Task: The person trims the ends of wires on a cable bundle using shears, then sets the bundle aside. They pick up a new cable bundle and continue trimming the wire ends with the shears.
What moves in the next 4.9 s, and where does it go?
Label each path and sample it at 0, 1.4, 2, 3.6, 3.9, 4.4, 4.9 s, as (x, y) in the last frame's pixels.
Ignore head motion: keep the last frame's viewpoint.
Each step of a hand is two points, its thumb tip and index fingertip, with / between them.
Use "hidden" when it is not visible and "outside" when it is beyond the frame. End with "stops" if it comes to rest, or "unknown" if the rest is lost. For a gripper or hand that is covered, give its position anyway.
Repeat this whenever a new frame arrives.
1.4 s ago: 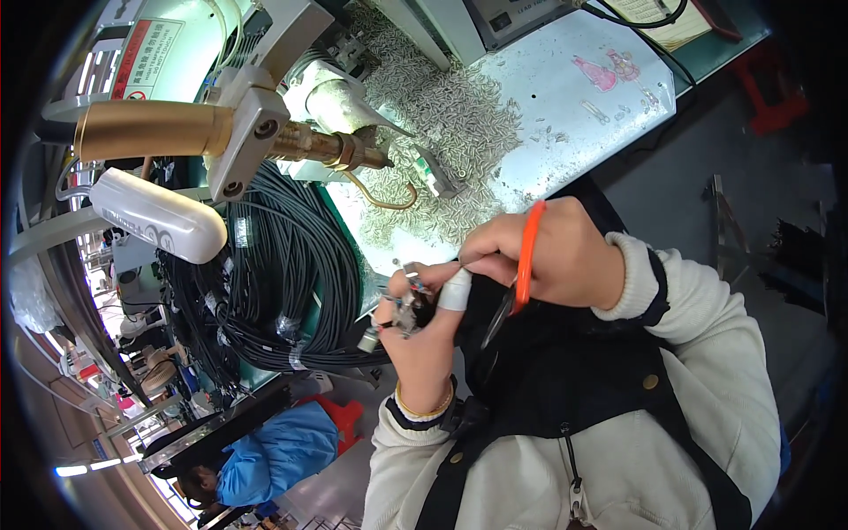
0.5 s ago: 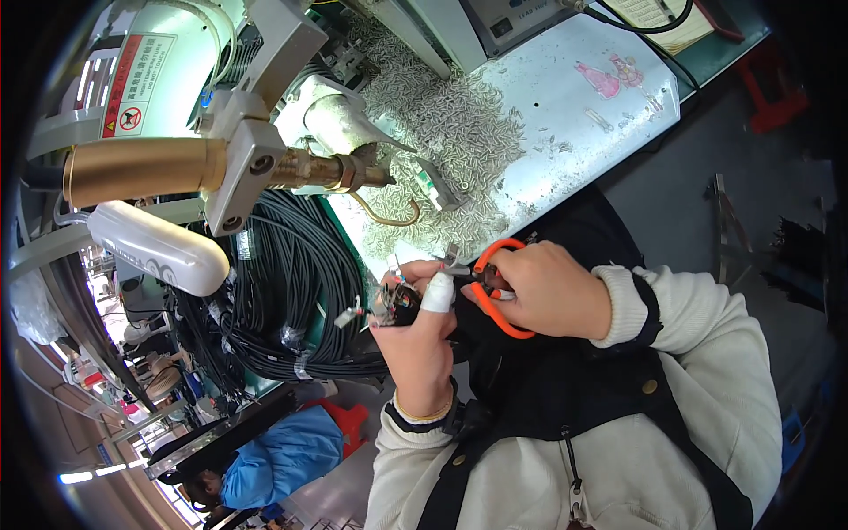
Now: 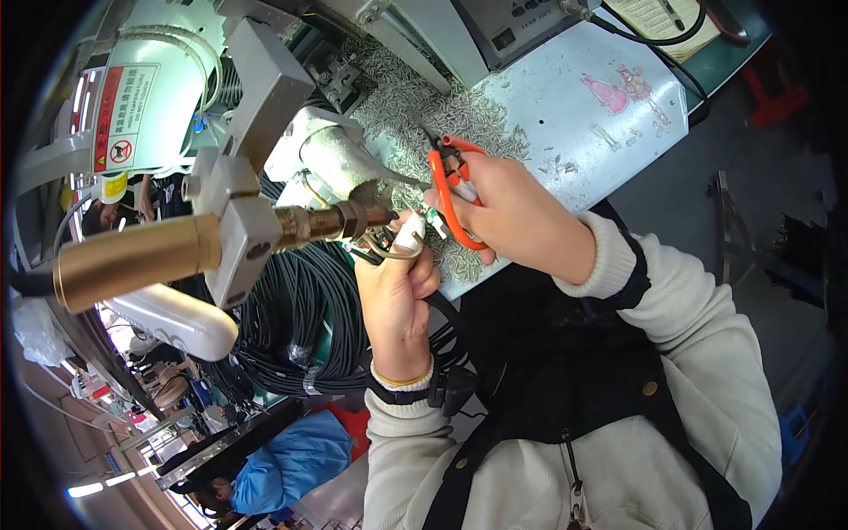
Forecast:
orange-handled shears: (450, 179) (488, 262) (525, 333) (448, 175) (450, 180) (477, 214) (527, 265)
black cable bundle with connector ends: (382, 244) (417, 325) (409, 335) (378, 249) (379, 251) (374, 280) (402, 354)
left hand: (408, 226)/(407, 220) (463, 308)/(471, 289) (461, 312)/(447, 297) (404, 228)/(405, 222) (407, 233)/(401, 224) (424, 264)/(420, 253) (444, 327)/(434, 312)
right hand: (437, 201)/(451, 202) (466, 277)/(458, 245) (491, 300)/(475, 287) (435, 204)/(443, 199) (436, 205)/(444, 200) (452, 230)/(460, 223) (478, 290)/(481, 297)

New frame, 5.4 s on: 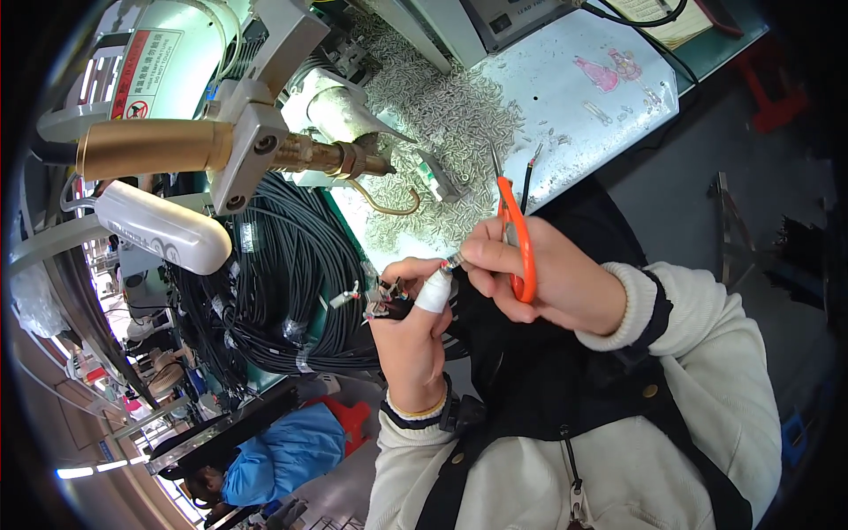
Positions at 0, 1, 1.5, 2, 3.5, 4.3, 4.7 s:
orange-handled shears: (513, 223) (444, 151) (443, 153) (520, 202) (520, 229) (473, 166) (444, 151)
black cable bundle with connector ends: (391, 303) (372, 215) (372, 216) (392, 288) (399, 302) (376, 209) (370, 212)
left hand: (442, 276)/(430, 265) (404, 193)/(406, 191) (402, 194)/(405, 192) (438, 266)/(434, 235) (451, 279)/(438, 269) (407, 197)/(412, 189) (403, 193)/(408, 189)
right hand: (472, 244)/(475, 263) (431, 174)/(442, 169) (433, 175)/(441, 168) (483, 200)/(488, 179) (466, 265)/(476, 264) (452, 190)/(470, 196) (430, 172)/(440, 172)

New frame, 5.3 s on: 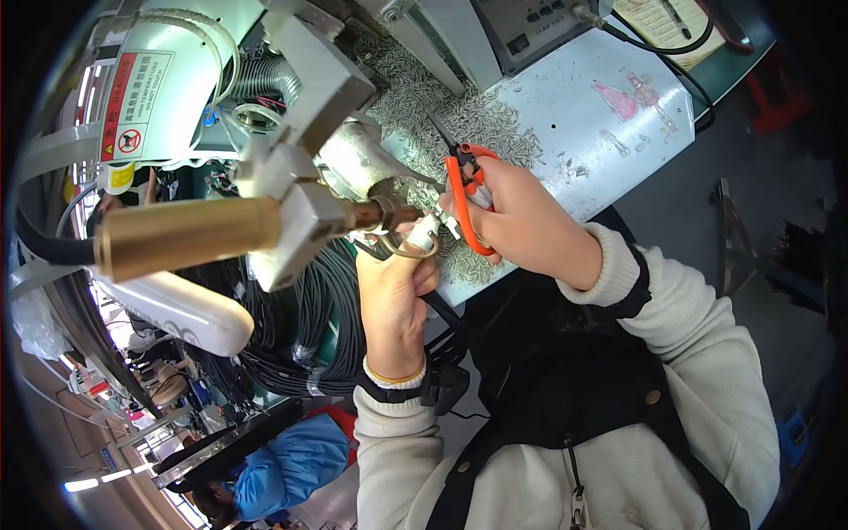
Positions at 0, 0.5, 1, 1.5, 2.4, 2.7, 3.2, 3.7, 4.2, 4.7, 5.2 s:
orange-handled shears: (462, 183) (485, 267) (514, 259) (525, 289) (500, 313) (501, 301) (456, 182) (461, 185) (490, 230) (523, 275) (497, 198)
black cable bundle with connector ends: (382, 244) (450, 316) (428, 330) (423, 346) (406, 347) (394, 312) (384, 241) (390, 249) (388, 289) (398, 350) (384, 244)
left hand: (419, 230)/(420, 233) (462, 296)/(470, 281) (470, 304)/(460, 290) (469, 309)/(451, 298) (452, 310)/(437, 300) (444, 290)/(435, 274) (419, 223)/(421, 216) (419, 227)/(418, 225) (436, 275)/(432, 264) (455, 319)/(438, 311) (427, 234)/(422, 223)
right hand: (446, 205)/(461, 200) (478, 269)/(486, 243) (487, 279)/(484, 256) (492, 298)/(484, 275) (486, 329)/(515, 308) (481, 314)/(505, 305) (450, 201)/(457, 198) (448, 205)/(460, 196) (467, 249)/(478, 245) (485, 300)/(486, 303) (476, 221)/(484, 218)

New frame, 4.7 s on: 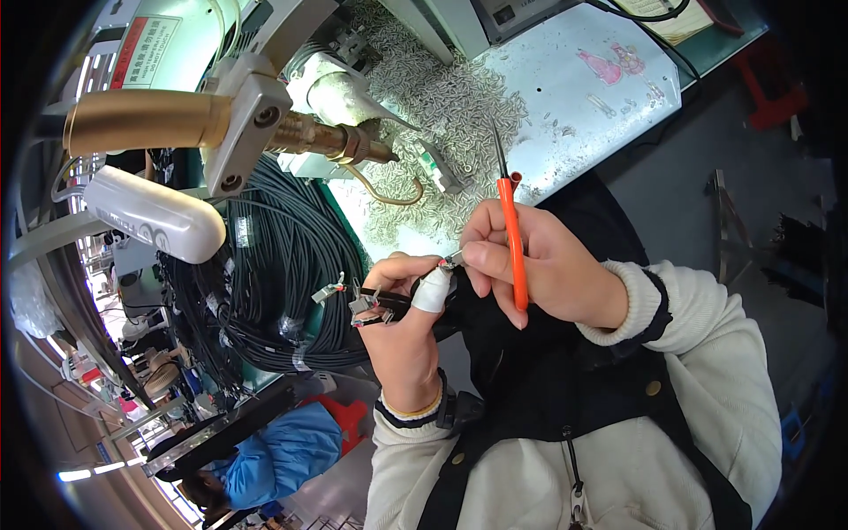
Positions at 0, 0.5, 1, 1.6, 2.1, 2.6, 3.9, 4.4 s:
orange-handled shears: (511, 225) (485, 156) (442, 143) (446, 145) (498, 201) (502, 193) (525, 228) (492, 266)
black cable bundle with connector ends: (382, 305) (372, 202) (373, 200) (370, 203) (401, 269) (437, 279) (404, 305) (392, 281)
left hand: (443, 275)/(425, 266) (415, 192)/(411, 183) (404, 178)/(407, 176) (406, 185)/(408, 183) (446, 254)/(449, 237) (473, 271)/(472, 247) (453, 271)/(436, 261) (440, 254)/(428, 244)
right hand: (472, 250)/(473, 256) (464, 177)/(473, 177) (441, 158)/(444, 149) (439, 163)/(445, 150) (465, 206)/(481, 174) (459, 228)/(482, 236) (481, 250)/(484, 246) (485, 280)/(502, 265)

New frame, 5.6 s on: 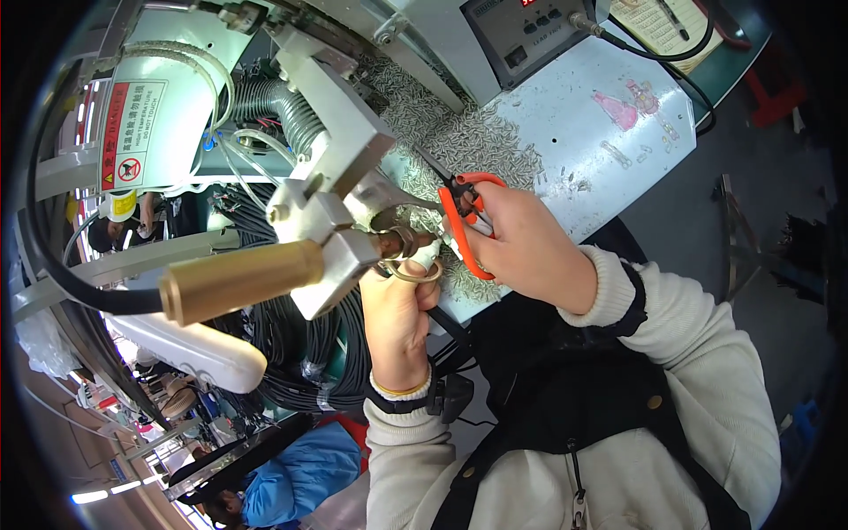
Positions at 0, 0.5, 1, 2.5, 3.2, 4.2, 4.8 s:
orange-handled shears: (458, 209) (504, 235) (536, 308) (514, 287) (458, 207) (481, 298) (520, 313)
black cable bundle with connector ends: (392, 268) (409, 317) (422, 364) (394, 284) (395, 270) (474, 347) (437, 361)
left hand: (423, 248)/(424, 250) (443, 295)/(449, 275) (467, 327)/(455, 314) (432, 268)/(430, 255) (422, 250)/(422, 246) (480, 319)/(484, 291) (473, 331)/(464, 311)
right hand: (458, 224)/(464, 211) (481, 266)/(487, 254) (496, 315)/(489, 286) (481, 293)/(497, 292) (459, 222)/(468, 212) (479, 313)/(468, 278) (505, 314)/(487, 300)

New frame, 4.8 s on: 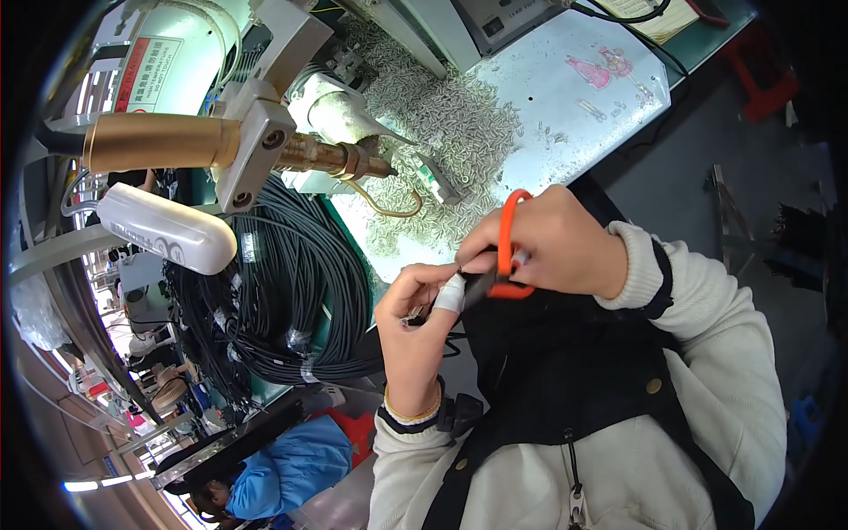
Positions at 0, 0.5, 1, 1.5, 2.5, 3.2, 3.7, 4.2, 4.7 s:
orange-handled shears: (504, 262) (527, 294) (506, 234) (486, 277) (445, 156) (484, 180) (493, 235) (503, 239) (512, 310)
black cable bundle with connector ends: (419, 313) (403, 306) (414, 318) (402, 320) (374, 223) (395, 270) (459, 299) (441, 305) (409, 331)
left hand: (455, 282)/(446, 261) (454, 286)/(445, 268) (454, 272)/(436, 261) (437, 275)/(421, 264) (406, 202)/(401, 203) (420, 235)/(421, 215) (485, 284)/(485, 256) (474, 292)/(470, 274) (459, 294)/(446, 281)
right hand: (488, 266)/(468, 247) (490, 268)/(477, 255) (466, 253)/(471, 246) (479, 293)/(500, 274) (440, 177)/(440, 172) (461, 199)/(469, 194) (471, 267)/(472, 244) (486, 266)/(489, 245) (495, 283)/(474, 274)

